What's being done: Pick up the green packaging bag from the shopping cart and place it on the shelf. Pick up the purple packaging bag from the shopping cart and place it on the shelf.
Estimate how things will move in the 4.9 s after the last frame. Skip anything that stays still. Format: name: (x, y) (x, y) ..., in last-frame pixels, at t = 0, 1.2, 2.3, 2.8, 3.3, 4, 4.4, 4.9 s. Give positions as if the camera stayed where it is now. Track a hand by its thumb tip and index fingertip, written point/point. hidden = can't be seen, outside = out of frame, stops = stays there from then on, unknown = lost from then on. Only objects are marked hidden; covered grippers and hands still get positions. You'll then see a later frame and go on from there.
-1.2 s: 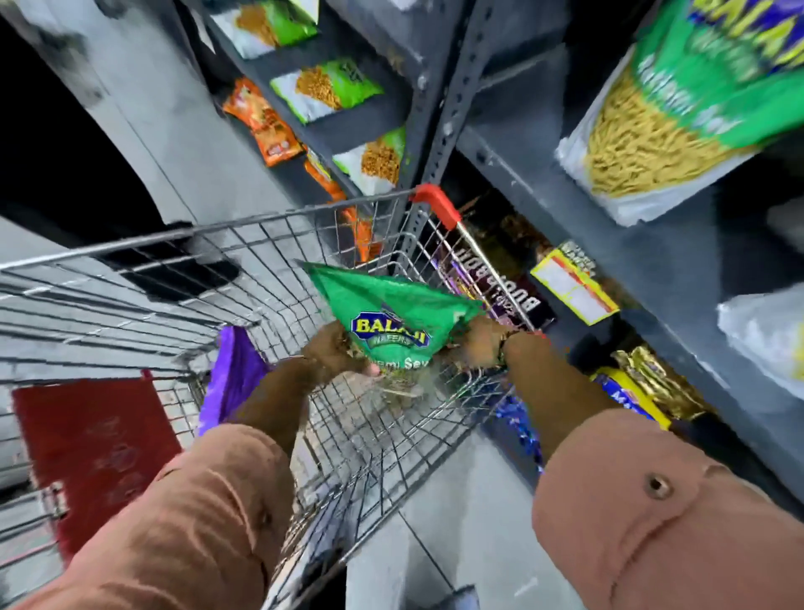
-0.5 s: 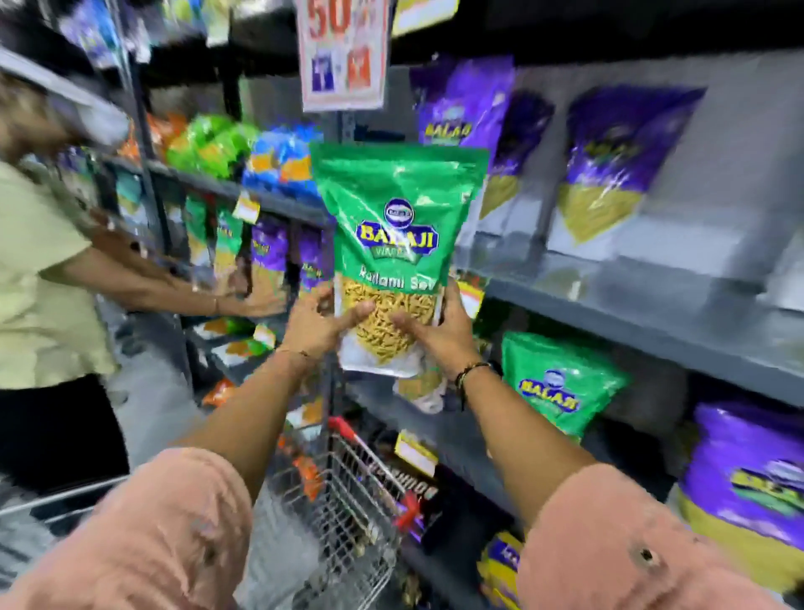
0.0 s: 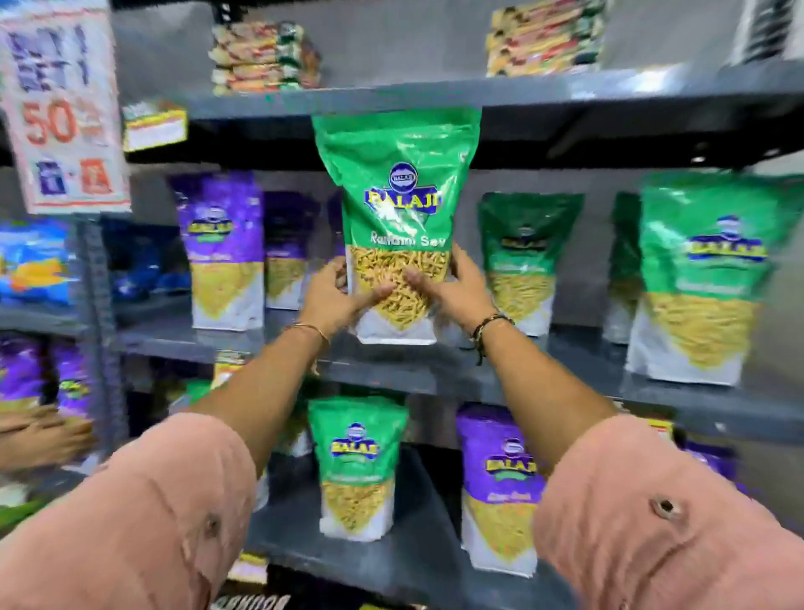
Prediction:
green Balaji Ratlami Sev bag: (398, 226) (557, 276) stops
purple Balaji Aloo Sev bag: hidden hidden outside outside outside (71, 345) (283, 243) (325, 267)
left hand: (388, 293)/(374, 270) (417, 289)/(390, 258) outside outside outside (111, 421)/(88, 387) (276, 301)/(267, 272) (319, 335)/(303, 298)
right hand: (402, 273)/(426, 247) (441, 281)/(467, 231) outside outside outside (114, 392)/(157, 373) (275, 279)/(319, 280) (318, 328)/(351, 309)

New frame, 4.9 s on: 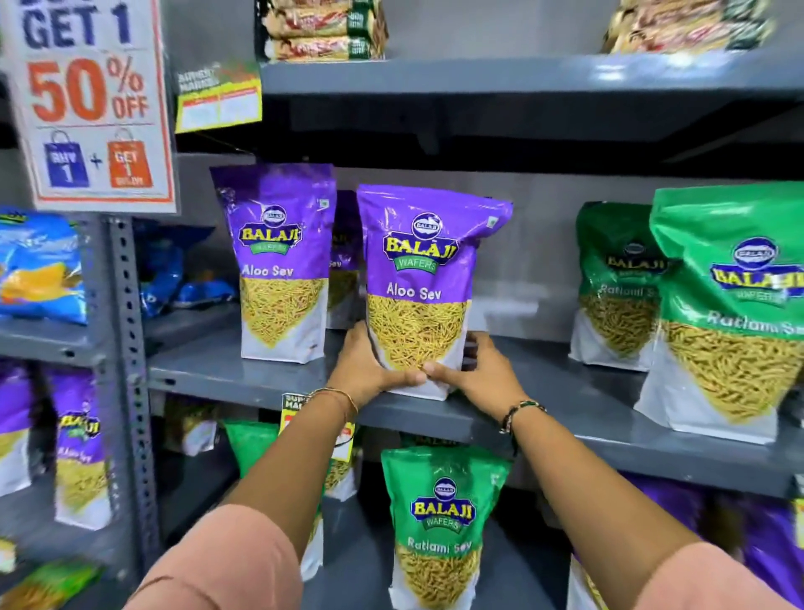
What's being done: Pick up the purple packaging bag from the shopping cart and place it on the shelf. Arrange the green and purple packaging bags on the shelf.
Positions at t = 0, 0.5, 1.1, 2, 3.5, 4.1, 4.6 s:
green Balaji Ratlami Sev bag: (735, 314) (735, 314) (735, 314) (665, 299) (713, 298) (658, 305) (658, 305)
purple Balaji Aloo Sev bag: (422, 289) (430, 287) (431, 286) (431, 286) (431, 280) stops
left hand: (427, 379)/(392, 327) (419, 368)/(396, 333) (615, 358)/(548, 289) (698, 390)/(639, 336) (490, 326)/(413, 285) (320, 346)/(233, 298) (314, 345)/(235, 301)
right hand: (421, 369)/(451, 341) (430, 355)/(455, 341) (634, 338)/(674, 293) (699, 400)/(725, 366) (679, 344)/(781, 301) (386, 358)/(472, 304) (388, 357)/(468, 303)

